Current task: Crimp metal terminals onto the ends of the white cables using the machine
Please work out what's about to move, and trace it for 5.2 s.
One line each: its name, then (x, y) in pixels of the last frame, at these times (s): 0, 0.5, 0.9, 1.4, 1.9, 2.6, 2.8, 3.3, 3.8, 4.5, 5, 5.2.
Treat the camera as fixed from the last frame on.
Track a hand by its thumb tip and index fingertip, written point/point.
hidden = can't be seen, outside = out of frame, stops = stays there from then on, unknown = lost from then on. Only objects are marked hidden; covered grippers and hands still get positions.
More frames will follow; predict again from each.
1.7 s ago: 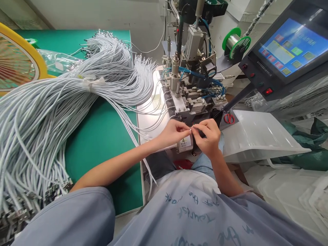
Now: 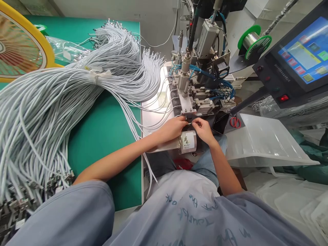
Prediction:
white cable: (188, 123) (188, 123) (188, 122) (187, 122) (182, 123) (183, 122) (178, 115) stops
white cable: hidden hidden hidden hidden (156, 178) (158, 160) (178, 153) (203, 143) (204, 140) (201, 140) (200, 136) (198, 136)
left hand: (182, 125)/(187, 128) (181, 126)/(187, 127) (182, 127)/(185, 127) (182, 127)/(185, 127) (175, 124)/(175, 127) (180, 124)/(180, 127) (202, 144)/(202, 142) (202, 144)/(196, 152) (206, 143)/(205, 147) (198, 140)/(199, 145) (192, 135)/(194, 141) (198, 138)/(194, 141)
right hand: (192, 123)/(192, 124) (191, 123)/(190, 125) (191, 123)/(190, 125) (190, 121)/(190, 123) (197, 122)/(196, 127) (159, 160)/(156, 163) (178, 152)/(173, 150) (208, 140)/(211, 141) (206, 138)/(203, 137) (203, 141)/(201, 146) (201, 137)/(200, 144) (201, 133)/(197, 138)

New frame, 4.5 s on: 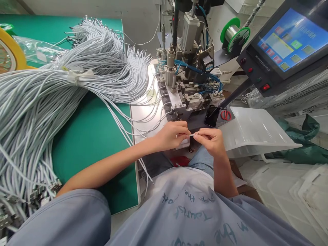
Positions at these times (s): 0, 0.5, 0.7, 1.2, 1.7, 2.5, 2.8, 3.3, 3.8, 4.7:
white cable: (191, 135) (190, 131) (189, 131) (181, 119) (180, 119) (179, 119) (179, 119) (170, 118) (172, 116) (168, 112)
white cable: hidden hidden hidden hidden hidden (150, 179) (150, 179) (150, 179) (151, 161) (193, 131)
left hand: (189, 134)/(190, 139) (183, 130)/(185, 137) (189, 133)/(185, 136) (175, 121)/(176, 126) (175, 122)/(178, 123) (173, 123)/(178, 123) (172, 124)/(176, 124) (165, 121)/(167, 122) (170, 123)/(169, 127) (192, 133)/(193, 137)
right hand: (193, 135)/(192, 140) (191, 131)/(191, 139) (191, 127)/(188, 133) (186, 120)/(183, 120) (182, 119)/(183, 122) (181, 118)/(181, 120) (181, 118)/(183, 122) (182, 134)/(180, 140) (150, 161)/(149, 165) (193, 131)/(192, 132)

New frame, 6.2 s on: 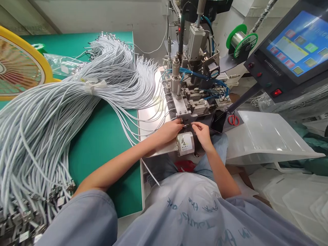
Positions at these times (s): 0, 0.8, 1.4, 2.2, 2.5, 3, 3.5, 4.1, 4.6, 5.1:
white cable: (187, 125) (184, 124) (182, 126) (170, 119) (170, 119) (170, 119) (170, 119) (170, 119) hidden hidden
white cable: (157, 182) (157, 182) (157, 182) (193, 147) (191, 130) (190, 128) (190, 129) (189, 128) (187, 128) (187, 127)
left hand: (180, 128)/(183, 130) (178, 129)/(183, 128) (171, 129)/(172, 133) (197, 143)/(199, 140) (186, 131)/(192, 131) (185, 129)/(190, 131) (185, 130)/(189, 133) (184, 129)/(187, 133) (181, 126)/(184, 131) (184, 129)/(185, 131)
right hand: (192, 125)/(189, 124) (186, 124)/(187, 127) (187, 122)/(191, 128) (181, 150)/(181, 151) (192, 131)/(193, 128) (190, 129)/(189, 127) (191, 128)/(189, 130) (190, 126)/(187, 128) (189, 126)/(188, 131) (189, 124)/(188, 121)

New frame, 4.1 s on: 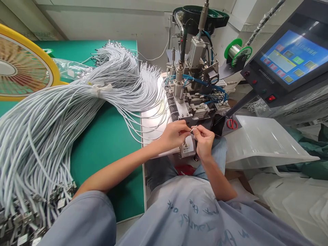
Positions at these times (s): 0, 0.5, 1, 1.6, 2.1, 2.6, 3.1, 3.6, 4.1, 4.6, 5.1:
white cable: (191, 130) (189, 130) (189, 129) (189, 127) (186, 127) (186, 128) stops
left hand: (187, 130)/(189, 134) (184, 128)/(186, 132) (186, 131)/(187, 133) (187, 130)/(188, 131) (180, 130)/(185, 132) (180, 132)/(185, 131) (180, 131)/(183, 130) (173, 131)/(173, 134) stops
right hand: (193, 128)/(189, 129) (191, 128)/(190, 132) (191, 126)/(190, 123) (192, 125)/(192, 127) (189, 127)/(188, 128) (188, 127)/(188, 130) (188, 126)/(188, 128) (187, 126)/(190, 131) (188, 126)/(190, 131) (186, 128)/(187, 128) (189, 124)/(189, 128)

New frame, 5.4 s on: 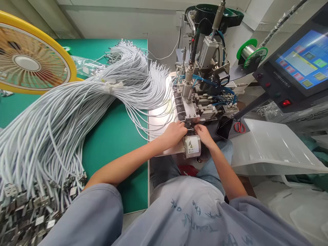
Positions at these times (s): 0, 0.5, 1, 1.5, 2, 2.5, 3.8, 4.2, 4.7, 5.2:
white cable: (190, 130) (181, 122) stops
tied bundle of white cables: (112, 88) (112, 88) (107, 88) (108, 89) (105, 87) (105, 87) (111, 89) (109, 88) (105, 83) (109, 84)
left hand: (180, 132)/(180, 135) (168, 115)/(172, 113) (163, 106)/(160, 95) (164, 87)/(161, 79) (163, 83)/(158, 77) (140, 83)/(142, 67) (133, 42)/(127, 37) (142, 79)/(144, 80) (136, 72)/(139, 74) (139, 72)/(141, 73)
right hand: (194, 125)/(196, 130) (191, 134)/(190, 140) stops

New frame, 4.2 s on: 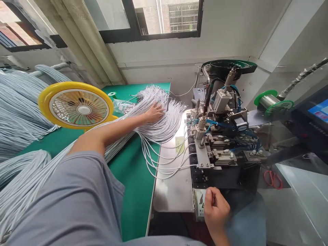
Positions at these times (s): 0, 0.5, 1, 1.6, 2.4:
left hand: (162, 117)/(164, 116) (158, 110)/(161, 111) (161, 109)/(162, 109) (133, 103)/(134, 99) (69, 91)/(46, 80)

